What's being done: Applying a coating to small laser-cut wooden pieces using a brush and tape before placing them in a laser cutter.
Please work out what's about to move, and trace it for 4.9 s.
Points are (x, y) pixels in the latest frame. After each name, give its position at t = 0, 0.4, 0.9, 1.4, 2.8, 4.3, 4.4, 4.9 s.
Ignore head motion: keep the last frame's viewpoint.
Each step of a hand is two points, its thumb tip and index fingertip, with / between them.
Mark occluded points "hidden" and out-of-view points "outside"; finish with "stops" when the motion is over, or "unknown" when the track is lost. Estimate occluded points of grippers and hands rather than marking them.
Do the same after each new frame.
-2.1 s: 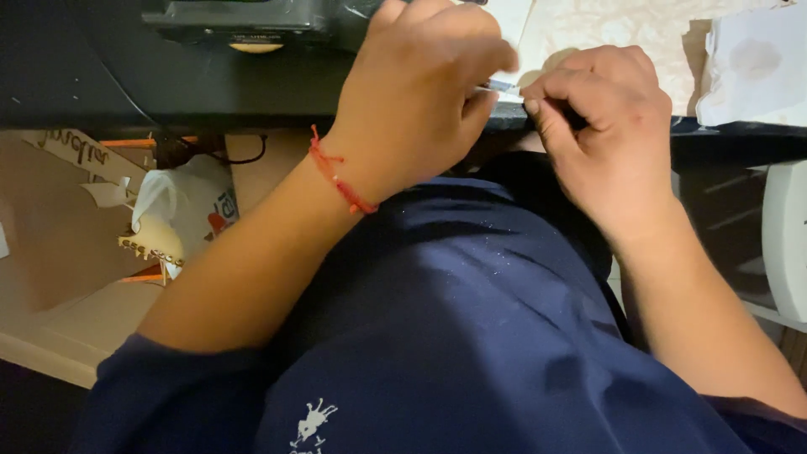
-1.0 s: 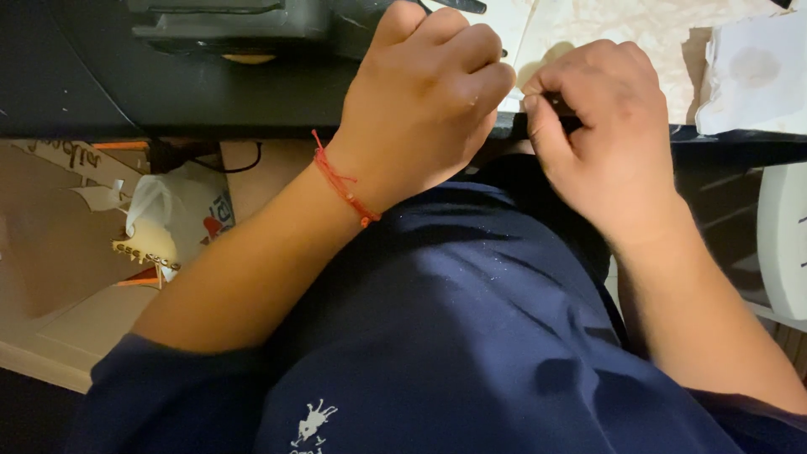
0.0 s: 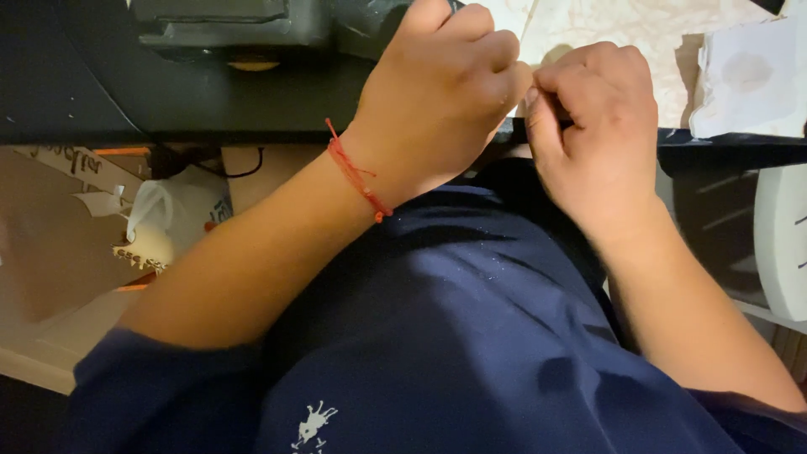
blue-gray paintbrush handle: hidden hidden hidden hidden (515, 98) (518, 158) (521, 165) (472, 49)
paintbrush head with metal ferrule and orange bristles: hidden hidden hidden hidden (531, 106) (540, 157) (549, 167) (620, 31)
left hand: (500, 86)/(490, 106) (500, 84)/(493, 99) (505, 86)/(497, 93) (495, 78)/(485, 96) (496, 117)/(507, 103) (503, 157)/(507, 153) (505, 168)/(509, 159) (465, 77)/(480, 35)
right hand: (535, 86)/(532, 91) (529, 89)/(534, 88) (550, 95)/(536, 72) (550, 115)/(526, 84) (534, 109)/(532, 99) (564, 164)/(548, 164) (568, 169)/(566, 163) (647, 11)/(627, 36)

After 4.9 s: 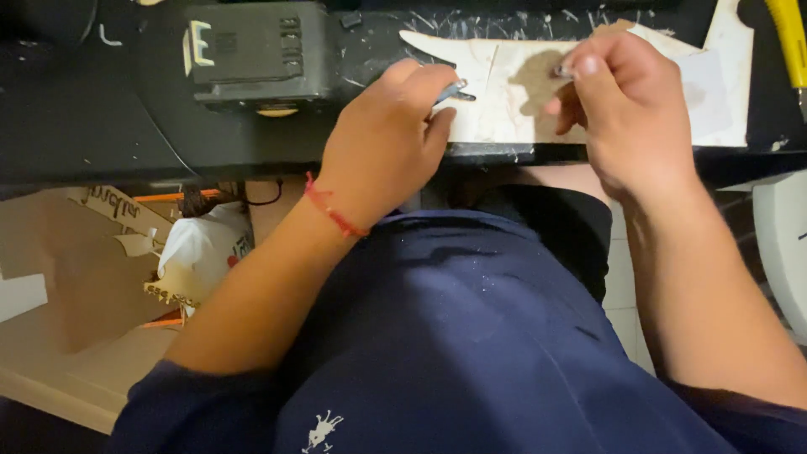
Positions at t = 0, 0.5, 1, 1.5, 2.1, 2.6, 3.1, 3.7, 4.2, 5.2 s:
blue-gray paintbrush handle: (448, 92) (493, 45) (454, 58) (482, 165) (478, 191) (489, 163) (499, 133) (487, 170) (459, 129) (490, 86)
paintbrush head with metal ferrule and orange bristles: (564, 72) (543, 57) (555, 59) (572, 79) (528, 82) (574, 27) (625, 59) (530, 69) (531, 71) (549, 58)
strip of masking tape: (484, 88) (508, 67) (515, 67) (511, 107) (505, 118) (512, 74) (511, 69) (505, 91) (499, 96) (499, 96)
left hand: (444, 113)/(453, 81) (500, 66)/(480, 71) (486, 43)/(489, 50) (484, 143)/(485, 142) (486, 165)/(482, 153) (486, 122)/(505, 89) (488, 119)/(482, 113) (484, 141)/(484, 130) (468, 145)/(468, 116) (471, 91)/(472, 82)
right hand: (581, 56)/(569, 75) (549, 37)/(540, 65) (561, 46)/(551, 66) (572, 66)/(579, 87) (536, 62)/(522, 87) (590, 9)/(583, 31) (641, 41)/(632, 64) (543, 50)/(540, 79) (541, 54)/(539, 77) (560, 41)/(554, 64)

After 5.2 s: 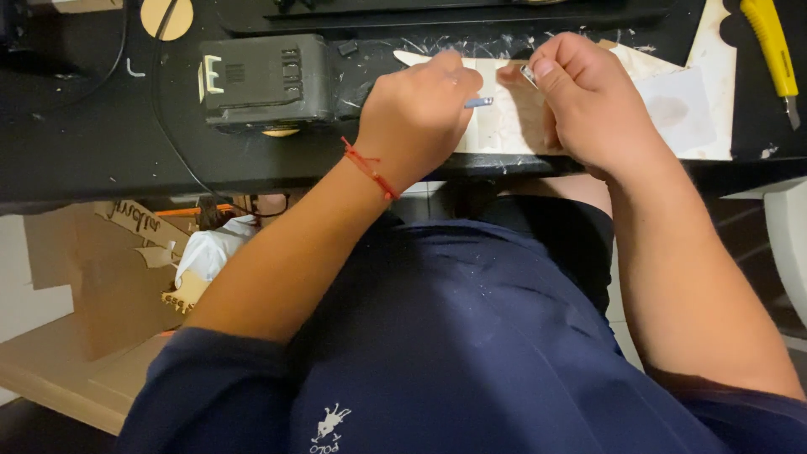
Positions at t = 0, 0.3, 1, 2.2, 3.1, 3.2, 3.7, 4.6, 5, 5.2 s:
blue-gray paintbrush handle: (477, 102) (469, 99) (468, 88) (462, 111) (468, 144) (470, 146) stops
paintbrush head with metal ferrule and orange bristles: (530, 76) (542, 75) (525, 110) (541, 124) (522, 138) (519, 139) (513, 143) (493, 145) stops
left hand: (460, 107)/(460, 99) (453, 104)/(454, 99) (451, 98)/(457, 93) (424, 133)/(438, 114) (445, 148)/(450, 151) (448, 155)/(451, 156) (449, 153)/(445, 161) (452, 156)/(437, 169) (453, 161)/(437, 169) (456, 164)/(440, 169)
right hand: (539, 60)/(534, 81) (553, 57)/(546, 78) (536, 97)/(536, 120) (554, 111)/(553, 124) (519, 141)/(519, 135) (511, 139)/(517, 137) (502, 146)/(505, 146) (499, 139)/(496, 140) stops

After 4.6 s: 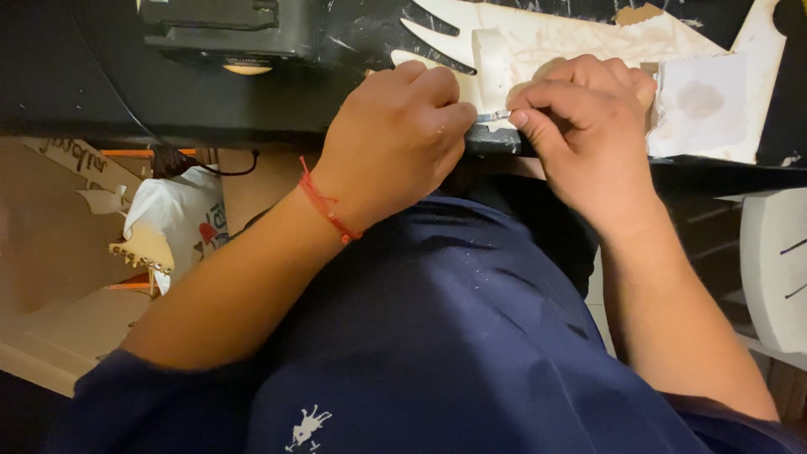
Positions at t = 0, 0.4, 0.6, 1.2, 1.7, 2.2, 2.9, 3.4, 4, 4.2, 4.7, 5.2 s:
blue-gray paintbrush handle: (483, 119) (483, 120) (482, 120) (487, 119) (495, 120) (497, 114) (500, 105) (502, 105) (504, 104) (505, 104) hidden hidden
left hand: (457, 123)/(438, 137) (457, 129)/(438, 137) (460, 133)/(440, 137) (461, 135)/(446, 136) (468, 139)/(464, 140) (466, 81)/(464, 103) (483, 106)/(479, 113) (486, 109)/(483, 110) (485, 108)/(478, 115) (487, 104)/(476, 117) (484, 112)/(481, 118) (480, 100)/(481, 117)
right hand: (513, 109)/(510, 109) (512, 108)/(507, 107) (513, 108)/(508, 108) (515, 107)/(507, 106) (511, 109)/(506, 109) (528, 103)/(520, 96) (529, 106)/(518, 99) (528, 106)/(520, 97) (524, 101)/(522, 102) (523, 101)/(522, 102) (540, 104)/(521, 104) (516, 108)/(517, 100)

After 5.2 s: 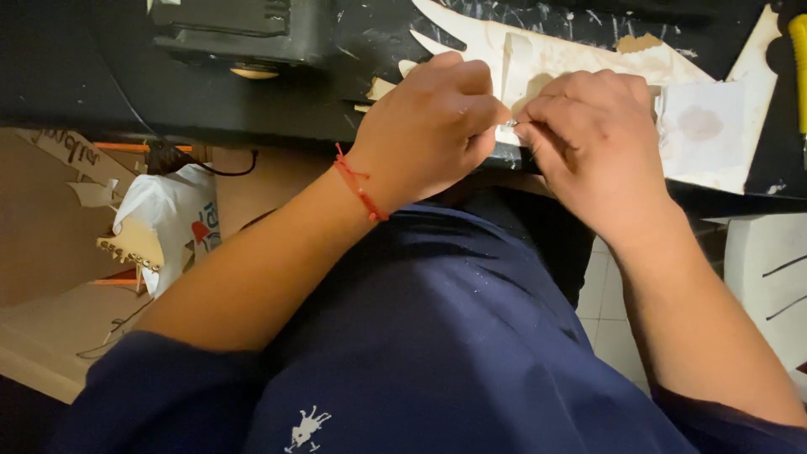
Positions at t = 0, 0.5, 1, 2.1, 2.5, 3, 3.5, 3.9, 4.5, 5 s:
strip of masking tape: (517, 77) (517, 77) (517, 77) (519, 76) (527, 73) (528, 73) (527, 67) (527, 66) (528, 60) (524, 50)
left hand: (486, 117)/(486, 133) (484, 117)/(479, 132) (503, 134)/(488, 120) (510, 111)/(510, 84) (508, 116)/(504, 123) (511, 107)/(493, 123) (494, 94)/(488, 121) (509, 97)/(484, 120) (490, 93)/(485, 115) (498, 92)/(486, 102)
right hand: (521, 126)/(522, 118) (516, 129)/(515, 118) (525, 119)/(521, 119) (532, 126)/(523, 123) (532, 127)/(524, 121) (552, 121)/(536, 114) (532, 119)/(520, 107) (536, 115)/(521, 105) (517, 140)/(520, 106) (504, 123)/(521, 74)

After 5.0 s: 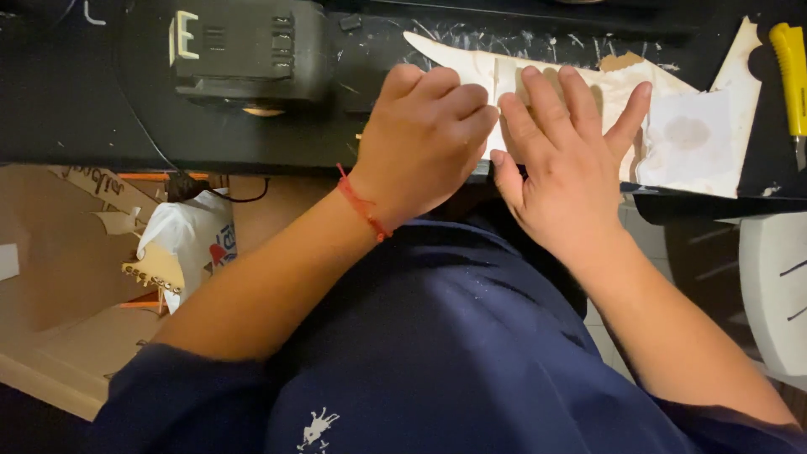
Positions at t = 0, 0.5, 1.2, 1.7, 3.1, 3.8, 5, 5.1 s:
blue-gray paintbrush handle: hidden hidden hidden hidden (613, 279) (663, 337) (640, 356) (660, 369)
paintbrush head with metal ferrule and orange bristles: hidden hidden hidden hidden (735, 232) outside outside outside
strip of masking tape: (504, 82) (504, 77) (496, 71) (488, 64) (636, 254) (696, 319) hidden hidden
left hand: (485, 118)/(475, 127) (452, 104)/(463, 126) (487, 102)/(481, 89) (480, 92)/(474, 55) (609, 273)/(622, 327) (713, 387)/(701, 326) (636, 406)/(579, 388) (644, 402)/(561, 391)
right hand: (494, 145)/(507, 100) (490, 148)/(515, 77) (485, 140)/(509, 66) (488, 123)/(503, 53) (697, 260)/(629, 235) (779, 373)/(755, 329) (720, 343)/(678, 340) (756, 401)/(686, 344)

